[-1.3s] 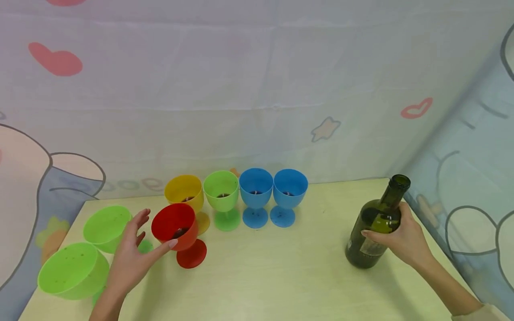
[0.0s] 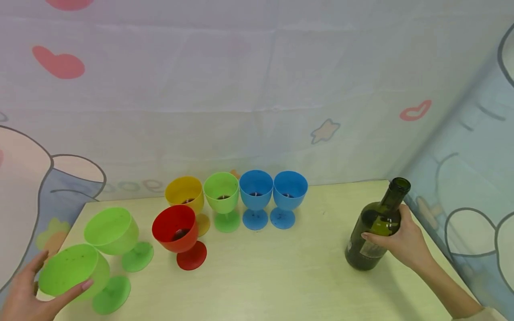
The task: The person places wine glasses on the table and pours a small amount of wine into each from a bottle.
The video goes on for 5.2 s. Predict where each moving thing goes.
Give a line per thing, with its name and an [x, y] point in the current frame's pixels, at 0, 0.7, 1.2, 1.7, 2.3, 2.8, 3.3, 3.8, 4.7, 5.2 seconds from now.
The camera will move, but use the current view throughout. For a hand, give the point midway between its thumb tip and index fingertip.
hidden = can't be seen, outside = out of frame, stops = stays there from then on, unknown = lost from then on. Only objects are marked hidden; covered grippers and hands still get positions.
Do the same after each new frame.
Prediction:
dark green wine bottle: [374, 232] [373, 231] [369, 230] [367, 230] [354, 233] [343, 237] [354, 239] [366, 233] [370, 223] [371, 220]
green plastic wine glass: [81, 276] [82, 278] [101, 280] [137, 278] [191, 271] [225, 262] [257, 257] [268, 260] stops
left hand: [73, 257] [77, 257] [95, 258] [133, 259] [193, 252] [228, 247] [258, 247] [269, 251] stops
right hand: [368, 217] [366, 217] [362, 216] [358, 216] [341, 224] [332, 233] [325, 237] [329, 228] [330, 223] [331, 221]

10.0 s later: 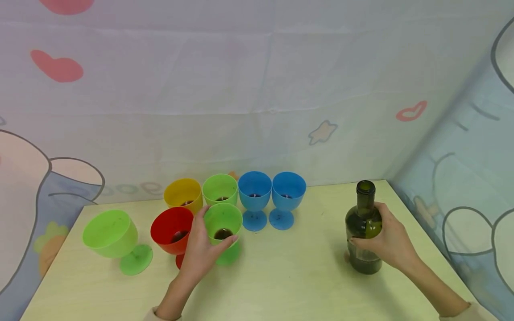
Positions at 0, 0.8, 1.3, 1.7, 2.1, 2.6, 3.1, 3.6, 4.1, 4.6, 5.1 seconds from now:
green plastic wine glass: [116, 239] [116, 239] [116, 239] [116, 239] [116, 239] [116, 239] [116, 238] [117, 240] [123, 251] [134, 264] [165, 263]
left hand: [222, 217] [221, 215] [217, 212] [175, 210] [132, 214] [116, 220] [114, 222] [113, 221] [117, 231] [124, 241] [161, 244]

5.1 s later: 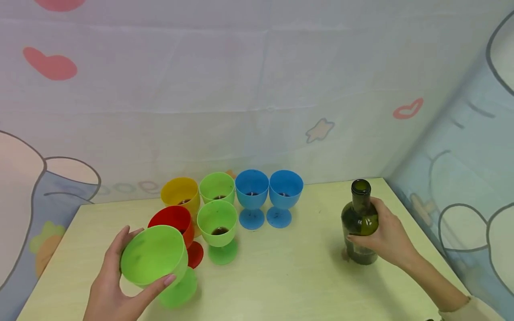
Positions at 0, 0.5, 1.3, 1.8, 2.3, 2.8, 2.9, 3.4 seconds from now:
dark green wine bottle: [361, 227] [355, 227] [352, 233] [357, 231] [363, 228] [367, 222] [368, 221] [368, 216]
green plastic wine glass: [160, 263] [220, 265] [260, 254] [266, 249] [268, 246] stops
left hand: [157, 243] [225, 248] [263, 241] [267, 238] stops
right hand: [349, 214] [344, 218] [329, 229] [325, 229] [328, 216] [328, 216] [328, 216] [328, 212]

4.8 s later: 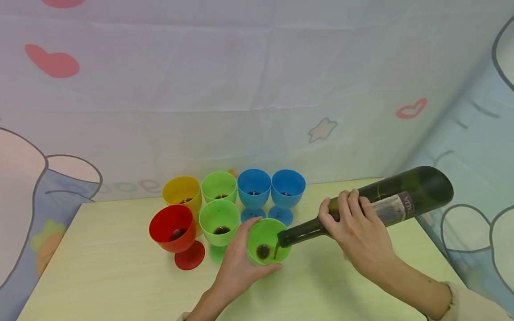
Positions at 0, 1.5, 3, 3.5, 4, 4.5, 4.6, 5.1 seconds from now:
dark green wine bottle: [376, 207] [375, 203] [369, 217] [366, 226] [362, 232] [353, 227] [352, 224] [355, 214]
green plastic wine glass: [269, 244] [269, 244] [267, 245] [267, 245] [268, 237] [268, 226] [267, 225] [266, 221]
left hand: [269, 235] [268, 236] [267, 235] [267, 233] [267, 223] [267, 210] stops
right hand: [328, 212] [327, 211] [332, 217] [333, 227] [335, 228] [339, 219] [340, 216] [342, 200]

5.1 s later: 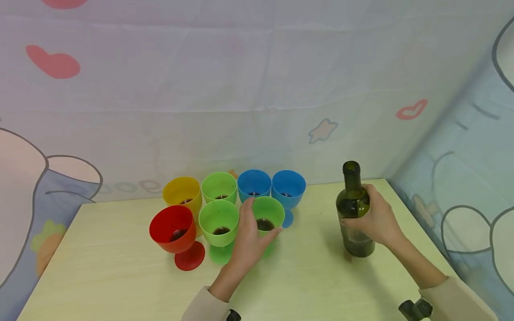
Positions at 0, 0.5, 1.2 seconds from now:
dark green wine bottle: [355, 215] [347, 198] [346, 190]
right hand: [343, 201] [342, 184] [343, 176]

